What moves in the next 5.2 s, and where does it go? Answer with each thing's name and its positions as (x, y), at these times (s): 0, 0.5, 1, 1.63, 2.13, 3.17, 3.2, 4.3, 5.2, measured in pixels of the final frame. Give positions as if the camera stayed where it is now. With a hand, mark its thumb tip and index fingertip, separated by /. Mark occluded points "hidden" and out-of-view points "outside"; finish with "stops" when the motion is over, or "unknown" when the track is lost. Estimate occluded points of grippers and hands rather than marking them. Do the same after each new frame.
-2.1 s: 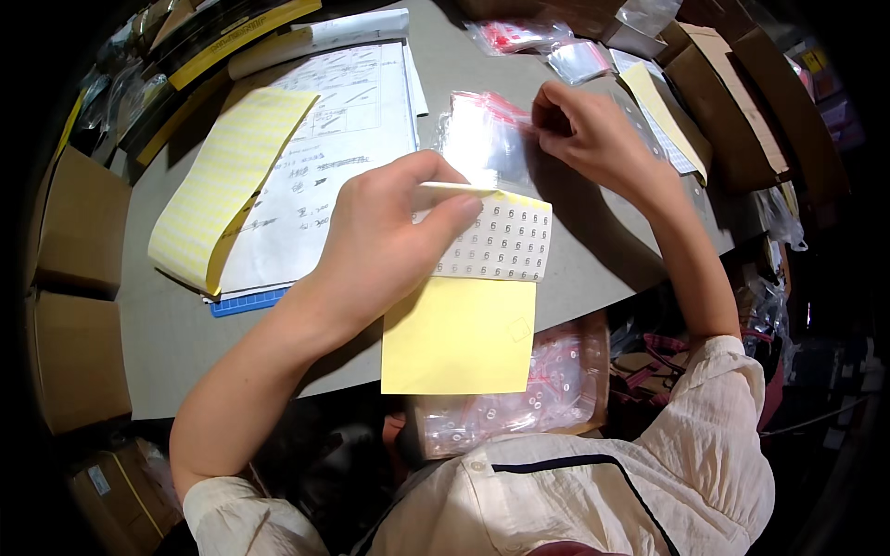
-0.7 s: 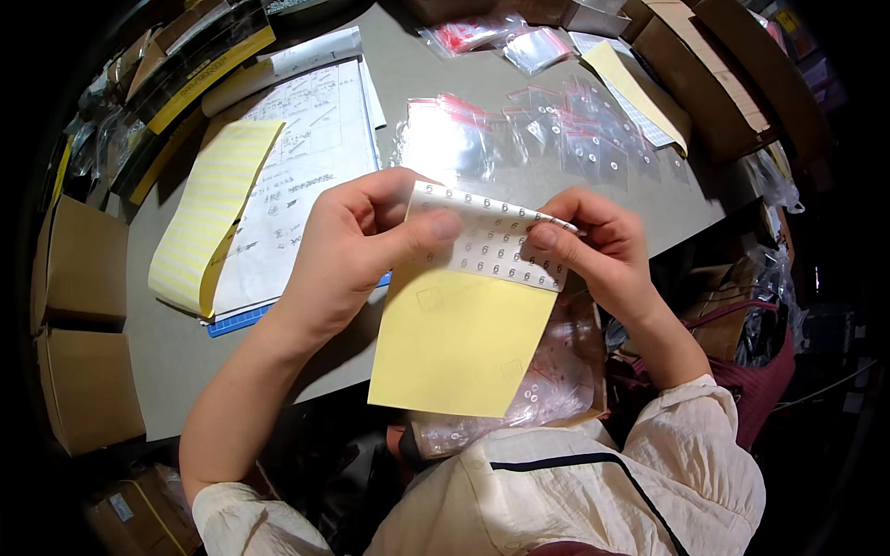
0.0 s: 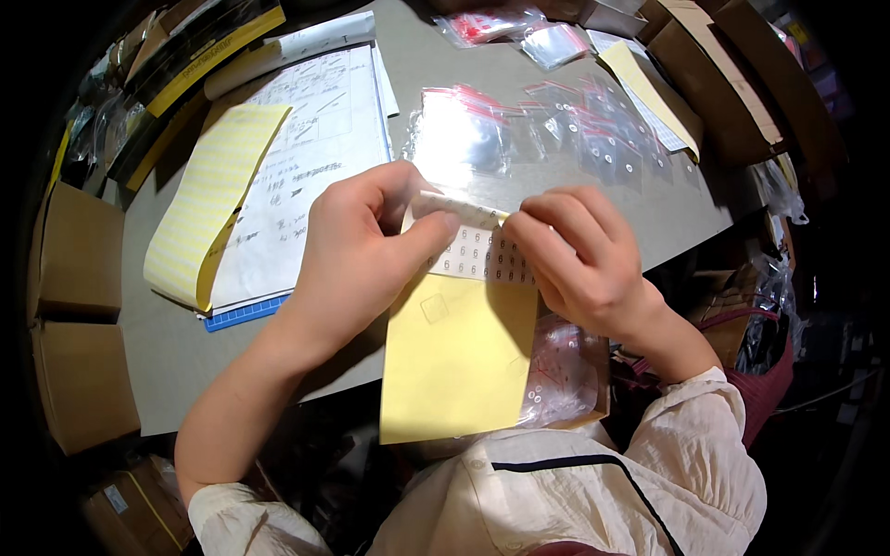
number sticker sheet with yellow backing: (466, 295) (480, 286) (486, 286) (484, 292) (484, 293) (490, 295) (492, 294) (510, 303) (516, 292)
small clear zip bag: hidden (471, 130) (490, 135) (538, 132) hidden hidden hidden hidden hidden
small clear zip bag: hidden hidden hidden hidden (463, 134) (554, 127) (560, 126) (558, 118) hidden
left hand: (444, 226)/(430, 222) (453, 216)/(445, 201) (445, 202)/(451, 194) (444, 213)/(431, 219) (445, 204)/(436, 218) (446, 202)/(440, 210) (447, 203)/(441, 212) (452, 215)/(435, 243) (460, 212)/(448, 227)
right hand: (523, 235)/(517, 220) (533, 126)/(548, 114) (513, 135)/(517, 114) (507, 218)/(509, 191) (527, 169)/(528, 154) (543, 141)/(567, 102) (552, 142)/(578, 102) (526, 220)/(515, 196) (521, 113)/(524, 102)

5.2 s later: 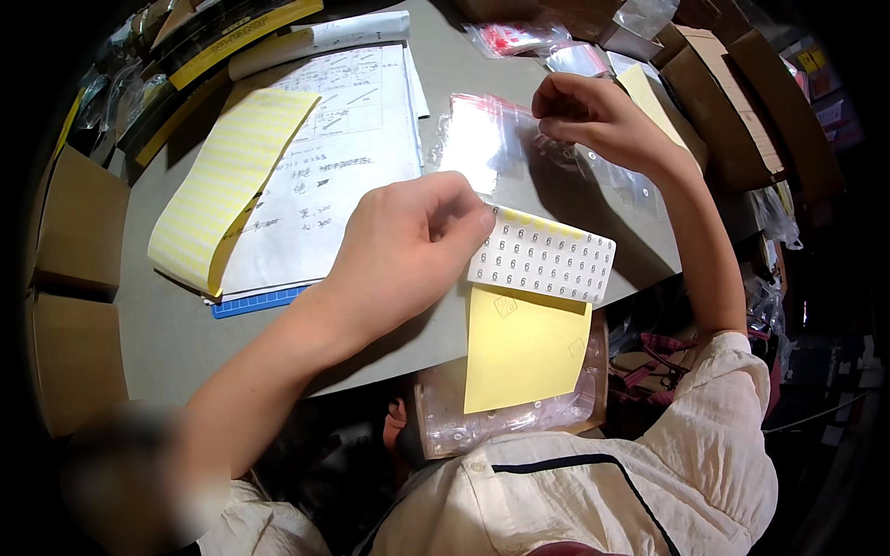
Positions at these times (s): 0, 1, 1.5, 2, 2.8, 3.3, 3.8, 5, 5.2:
number sticker sheet with yellow backing: (533, 299) (530, 298) (544, 303) (534, 304) (527, 270) (486, 285) (479, 292) (479, 276) (481, 272)
small clear zip bag: (492, 142) (579, 146) (604, 145) hidden hidden hidden hidden hidden hidden
small clear zip bag: hidden hidden hidden hidden hidden hidden (510, 139) (523, 140) (565, 139)
left hand: (484, 219)/(470, 232) (483, 216)/(473, 220) (485, 218)/(483, 228) (480, 222)/(477, 234) (496, 220)/(481, 195) (487, 221)/(477, 216) (468, 213)/(459, 213) (476, 203)/(465, 201) (476, 198)/(464, 196)
right hand: (543, 128)/(545, 118) (577, 120)/(601, 108) (520, 228)/(514, 198) (542, 133)/(549, 131) (561, 246)/(565, 176) (557, 240)/(554, 221) (543, 236)/(540, 220) (545, 129)/(550, 109) (561, 121)/(577, 104)

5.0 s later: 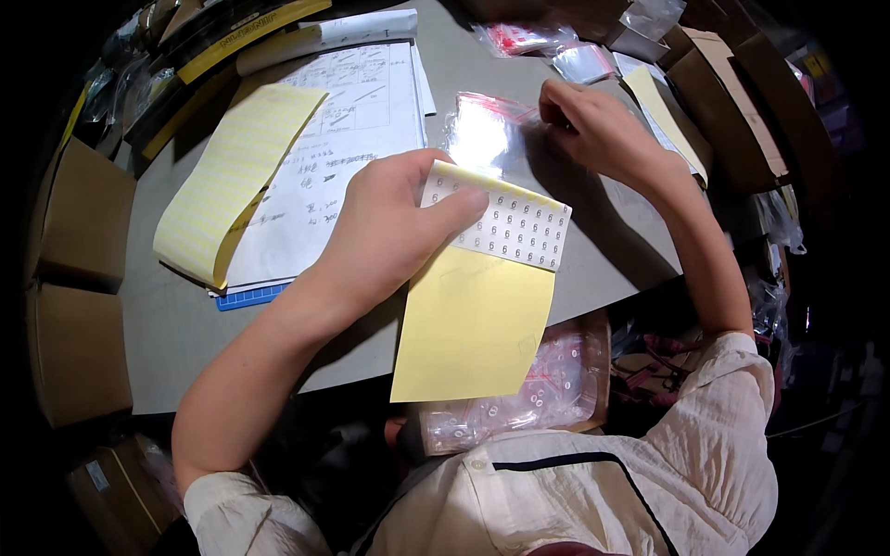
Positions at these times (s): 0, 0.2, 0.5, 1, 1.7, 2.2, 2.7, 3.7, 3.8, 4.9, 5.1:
number sticker sheet with yellow backing: (483, 272) (485, 269) (474, 270) (480, 273) (486, 268) (486, 278) (486, 299) (460, 347) (469, 347) (472, 357) (484, 370)
small clear zip bag: (528, 139) (570, 138) (567, 135) (567, 135) hidden hidden hidden hidden hidden hidden hidden
small clear zip bag: hidden hidden hidden (501, 137) (505, 133) (573, 145) (587, 143) hidden hidden hidden hidden
left hand: (481, 201)/(470, 198) (481, 196)/(469, 193) (477, 194)/(466, 191) (479, 189)/(468, 189) (482, 192)/(472, 189) (486, 208)/(471, 201) (501, 237)/(490, 219) (534, 291)/(540, 275) (511, 256)/(514, 237) (508, 267)/(509, 250) (516, 280)/(522, 264)
right hand: (551, 128)/(556, 109) (567, 120)/(583, 104) (563, 218)/(569, 197) (574, 219)/(576, 197) (532, 123)/(533, 112) (578, 171)/(581, 132) (519, 257)/(508, 228) (491, 261)/(489, 239) (493, 252)/(489, 230) (489, 263)/(494, 257) (490, 270)/(495, 259)

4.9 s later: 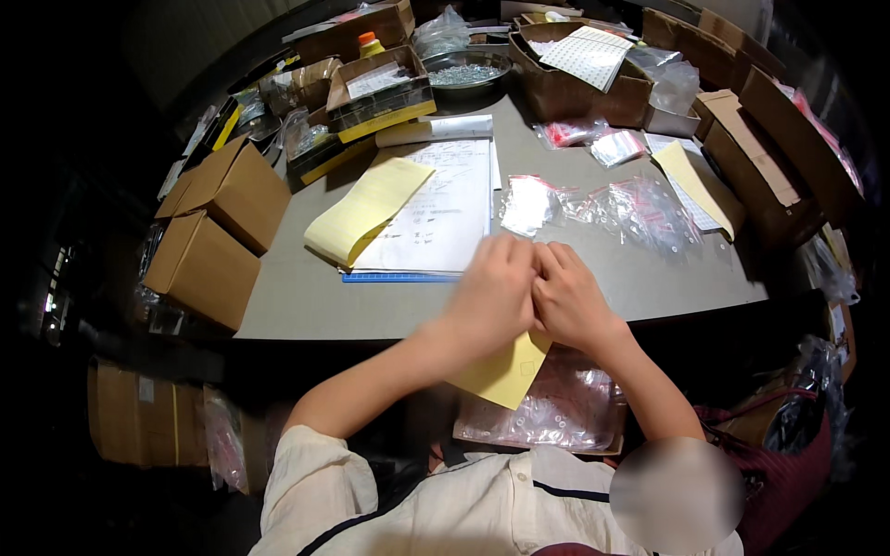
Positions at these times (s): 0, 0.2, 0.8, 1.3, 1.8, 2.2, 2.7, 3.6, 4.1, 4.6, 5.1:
number sticker sheet with yellow backing: (506, 354) (512, 363) (477, 308) (542, 311) (548, 299) (552, 296) (553, 304) (559, 290) (526, 305) (524, 308) (533, 305)
left hand: (533, 284)/(533, 271) (535, 290)/(539, 279) (542, 329)/(557, 313) (512, 262)/(514, 243) (530, 251)/(536, 243) (534, 257)/(536, 249) (540, 257)/(540, 263) (539, 250)/(537, 259) (530, 264)/(525, 261) (531, 257)/(525, 257) (534, 251)/(530, 249)
right hand: (530, 291)/(536, 290) (529, 295)/(535, 290) (528, 302)/(516, 247) (574, 260)/(568, 221) (628, 223)/(632, 193) (582, 274)/(585, 237) (601, 266)/(604, 232) (600, 257)/(603, 234) (571, 267)/(575, 248) (577, 269)/(560, 255) (592, 201)/(600, 195)

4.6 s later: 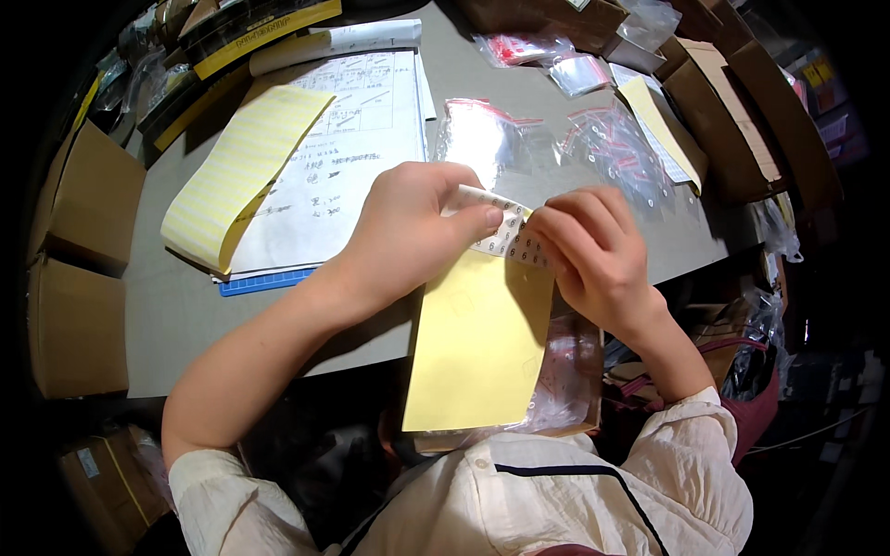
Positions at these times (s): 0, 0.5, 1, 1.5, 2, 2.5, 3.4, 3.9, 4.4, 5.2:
number sticker sheet with yellow backing: (487, 292) (495, 284) (507, 275) (498, 274) (484, 292) (506, 285) (508, 288) (512, 290) (514, 303) (511, 299)
small clear zip bag: hidden (489, 138) (507, 138) (539, 134) (539, 134) hidden hidden hidden hidden hidden
small clear zip bag: hidden hidden hidden hidden hidden (482, 139) (563, 154) (561, 153) (561, 153) hidden
left hand: (492, 219)/(479, 217) (494, 211)/(481, 203) (481, 193)/(478, 189) (484, 193)/(465, 200) (489, 192)/(461, 208) (488, 193)/(481, 197) (490, 196)/(472, 203) (497, 199)/(476, 208) (510, 214)/(490, 219) (501, 199)/(482, 213)
right hand: (554, 236)/(539, 221) (554, 136)/(561, 129) (523, 141)/(527, 122) (525, 206)/(525, 176) (535, 227)/(525, 200) (535, 142)/(550, 140) (553, 151)/(579, 138) (605, 240)/(616, 194) (538, 227)/(536, 201) (529, 125)/(545, 119)

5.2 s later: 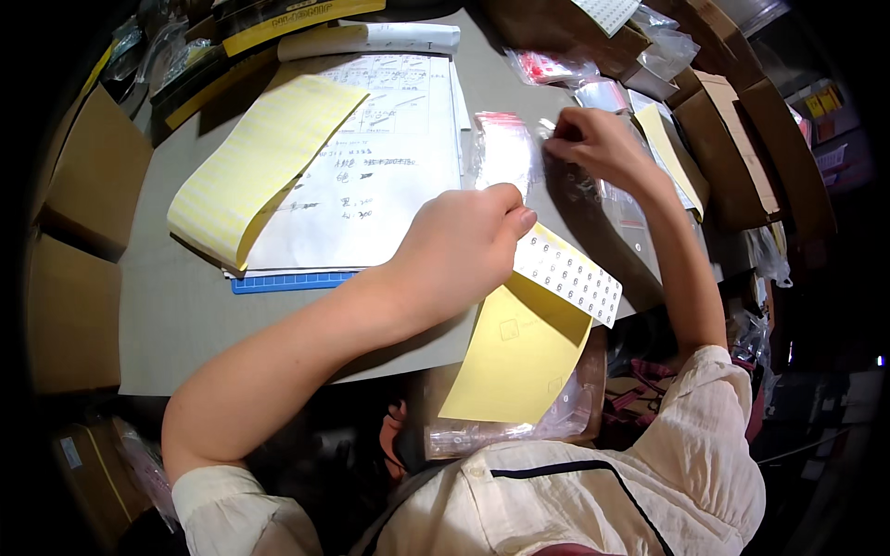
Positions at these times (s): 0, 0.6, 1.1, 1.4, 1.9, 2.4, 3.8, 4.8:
number sticker sheet with yellow backing: (530, 313) (530, 317) (529, 314) (531, 319) (531, 327) (542, 334) (512, 337) (523, 328)
small clear zip bag: (506, 153) (520, 150) (582, 161) (596, 168) (619, 160) (619, 160) hidden hidden
small clear zip bag: hidden hidden hidden hidden hidden (548, 170) (527, 174) (573, 232)
left hand: (528, 216)/(505, 228) (529, 223)/(509, 229) (520, 222)/(497, 231) (515, 222)/(493, 231) (520, 240)/(502, 247) (531, 253)/(519, 256) (531, 263)/(514, 270) (533, 261)/(521, 262)
right hand: (547, 144)/(562, 139) (526, 135)/(535, 121) (571, 206)/(577, 161) (579, 221)/(605, 167) (536, 256)/(533, 194) (599, 230)/(619, 191) (546, 191)/(548, 182) (583, 165)/(600, 125)

